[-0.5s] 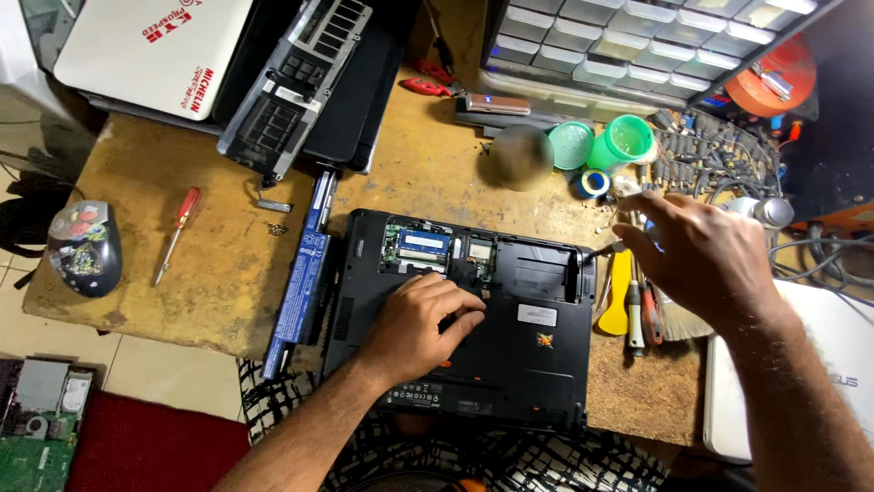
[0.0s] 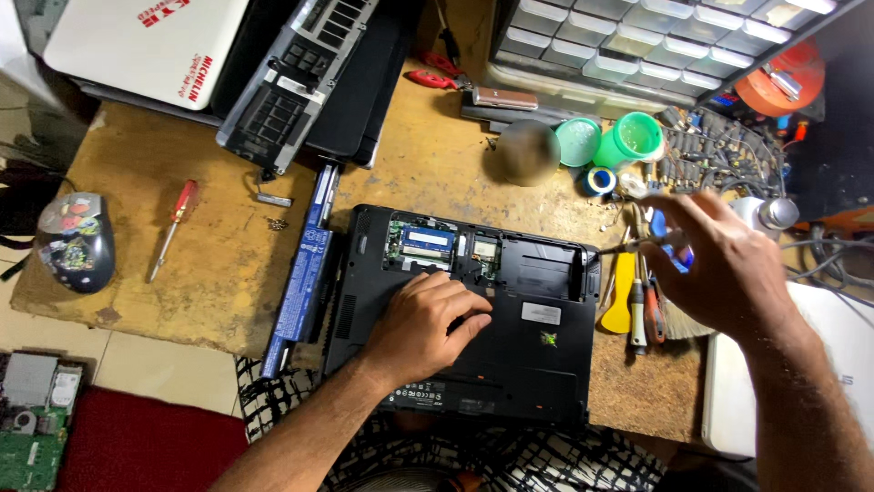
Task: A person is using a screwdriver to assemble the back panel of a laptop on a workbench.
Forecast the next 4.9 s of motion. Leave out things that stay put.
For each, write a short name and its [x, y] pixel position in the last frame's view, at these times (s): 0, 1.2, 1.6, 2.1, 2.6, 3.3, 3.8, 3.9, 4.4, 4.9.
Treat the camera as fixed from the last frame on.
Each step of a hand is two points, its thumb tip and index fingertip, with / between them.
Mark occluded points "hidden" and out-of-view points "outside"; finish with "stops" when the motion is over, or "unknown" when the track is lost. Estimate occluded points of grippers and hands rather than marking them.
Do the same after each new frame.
screwdriver with grey-white taped handle: [655, 243] [513, 341] [517, 342] [497, 341] stops
small connector with short black cable: [272, 200] [271, 196] [256, 216] [505, 287] [511, 267] [519, 273] [517, 271] [515, 270] stops
left hand: [488, 319]/[485, 312] [259, 177]/[248, 186] [239, 199]/[241, 207] [496, 292]/[488, 282] [496, 269]/[493, 266] [501, 273]/[493, 273] [493, 264]/[495, 262] [490, 265]/[488, 262] stops
right hand: [649, 241]/[646, 217] [532, 355]/[534, 333] [536, 347]/[538, 324] [507, 307]/[506, 298] [519, 276]/[514, 260] [519, 283]/[519, 252] [523, 282]/[523, 253] [524, 281]/[523, 252] [518, 276]/[519, 252] [513, 275]/[515, 252]

